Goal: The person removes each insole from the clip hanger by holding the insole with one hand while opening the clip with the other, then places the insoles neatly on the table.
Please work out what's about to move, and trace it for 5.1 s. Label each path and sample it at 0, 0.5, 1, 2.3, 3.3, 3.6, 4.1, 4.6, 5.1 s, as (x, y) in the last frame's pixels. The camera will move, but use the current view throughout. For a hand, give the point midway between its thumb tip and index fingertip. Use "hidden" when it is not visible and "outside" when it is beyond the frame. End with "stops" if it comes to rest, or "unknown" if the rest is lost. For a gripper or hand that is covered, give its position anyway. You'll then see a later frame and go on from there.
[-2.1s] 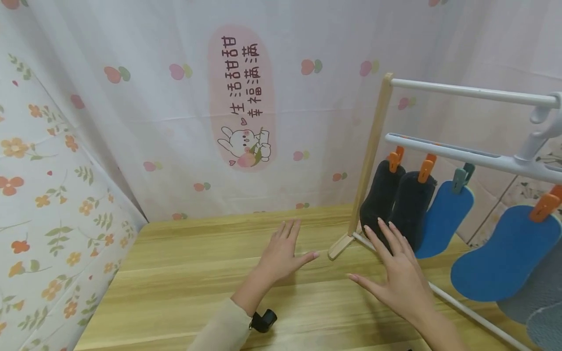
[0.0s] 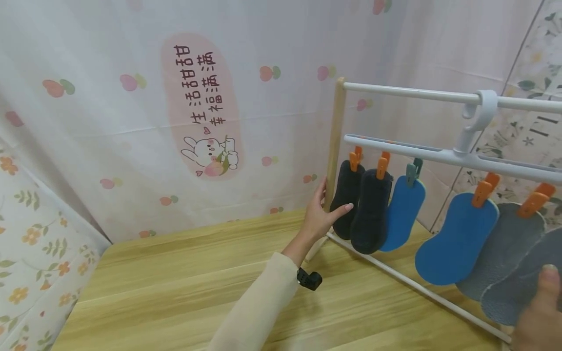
wooden drying rack with white rails: (443, 193) (444, 192) (440, 192) (410, 185) (373, 180) (367, 180) (356, 179) (344, 179) (330, 178)
white clip hanger with insoles: (459, 158) (458, 157) (450, 156) (416, 151) (375, 149) (368, 149) (358, 148) (347, 148) (332, 146)
light gray insole: (527, 283) (530, 274) (530, 264) (500, 244) (452, 227) (446, 225) (433, 219) (420, 216) (403, 209)
yellow clip: hidden hidden hidden (540, 198) (477, 185) (471, 181) (456, 177) (441, 173) (421, 167)
left hand: (340, 190) (342, 190) (338, 192) (317, 196) (290, 196) (287, 196) (277, 199) (267, 201) (254, 203)
right hand: outside outside outside (530, 251) (474, 230) (467, 227) (454, 222) (439, 217) (420, 210)

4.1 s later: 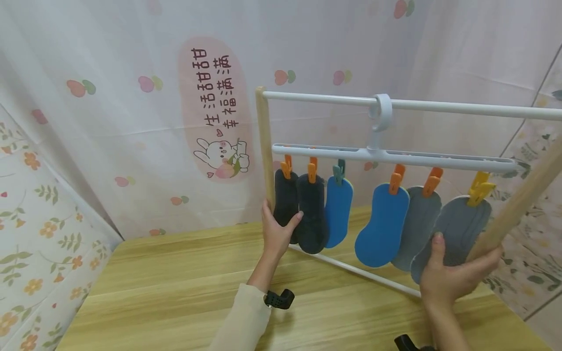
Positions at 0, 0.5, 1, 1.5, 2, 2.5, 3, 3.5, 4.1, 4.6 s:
wooden drying rack with white rails: (371, 187) (359, 187) (346, 186) (332, 186) (319, 183) (304, 179) (289, 177) (280, 173) (271, 172) (272, 172)
white clip hanger with insoles: (373, 155) (362, 154) (346, 152) (331, 151) (318, 148) (302, 145) (287, 143) (279, 141) (270, 140) (270, 138)
light gray insole: (454, 234) (440, 230) (421, 222) (403, 214) (388, 206) (370, 199) (357, 194) (347, 191) (336, 187) (336, 184)
yellow clip: (479, 189) (463, 185) (440, 177) (419, 171) (400, 163) (380, 158) (365, 153) (354, 150) (342, 146) (341, 143)
left hand: (286, 204) (277, 206) (263, 207) (250, 209) (240, 210) (228, 212) (217, 211) (210, 210) (203, 209) (203, 209)
right hand: (476, 238) (460, 232) (439, 223) (418, 216) (401, 207) (382, 199) (368, 197) (359, 193) (350, 189) (349, 188)

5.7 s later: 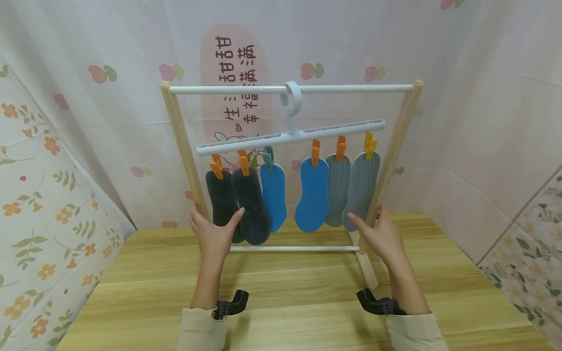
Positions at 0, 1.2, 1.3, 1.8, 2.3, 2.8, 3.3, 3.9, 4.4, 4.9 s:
wooden drying rack with white rails: (291, 171) (280, 168) (280, 168) (281, 168) (281, 167) (281, 166) (274, 169) stops
light gray insole: (361, 189) (345, 179) (346, 179) (349, 184) stops
yellow clip: (371, 145) (351, 136) (352, 136) (355, 141) stops
right hand: (370, 207) (358, 204) (359, 204) (357, 203) (360, 202) (368, 196) (365, 195) (367, 183) (363, 156) (364, 143)

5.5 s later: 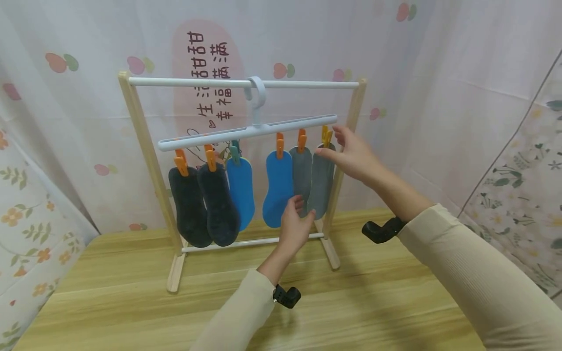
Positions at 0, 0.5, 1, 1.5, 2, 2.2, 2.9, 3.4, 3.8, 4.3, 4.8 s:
light gray insole: (321, 182) (321, 182) (321, 182) (319, 191) (319, 196) (321, 198) (324, 205) (330, 208) (332, 210) (333, 212) (334, 215)
yellow clip: (326, 137) (326, 137) (326, 137) (325, 143) (328, 148) (328, 150) (329, 152) (330, 152) stops
left hand: (311, 203) (311, 202) (311, 205) (310, 207) (309, 211) (310, 214) (315, 226) (324, 231) (327, 234) (330, 235) (336, 239)

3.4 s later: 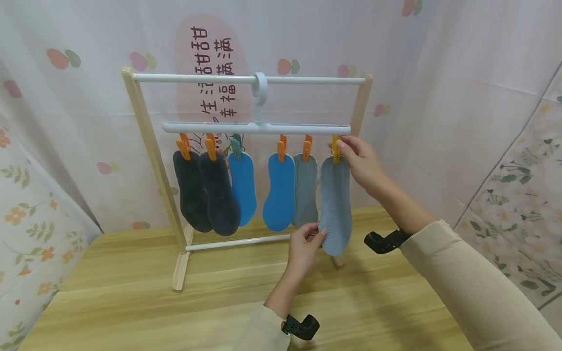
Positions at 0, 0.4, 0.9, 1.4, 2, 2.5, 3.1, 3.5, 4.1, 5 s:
light gray insole: (335, 206) (338, 207) (339, 209) (340, 212) (340, 213) (342, 212) (342, 213) (341, 212) (341, 215) (341, 236)
left hand: (329, 229) (332, 231) (335, 233) (341, 237) (340, 235) (341, 235) (341, 236) (340, 235) (338, 239) (338, 259)

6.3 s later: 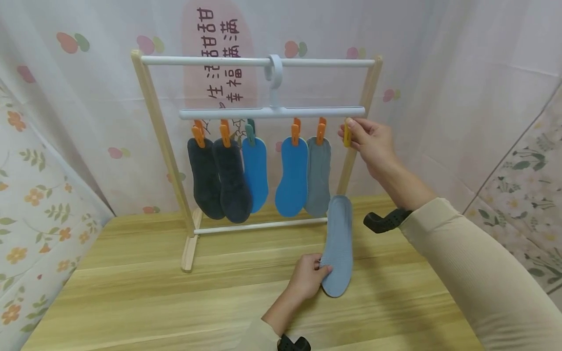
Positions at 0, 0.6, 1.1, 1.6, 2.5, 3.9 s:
white clip hanger with insoles: (274, 112) (272, 111) (274, 111) (274, 111) (274, 112) (287, 110)
light gray insole: (338, 246) (335, 247) (337, 251) (336, 252) (334, 254) (331, 258)
yellow clip: (347, 134) (345, 133) (347, 132) (347, 132) (347, 131) (361, 123)
right hand: (349, 119) (347, 119) (348, 118) (348, 118) (348, 117) (364, 109)

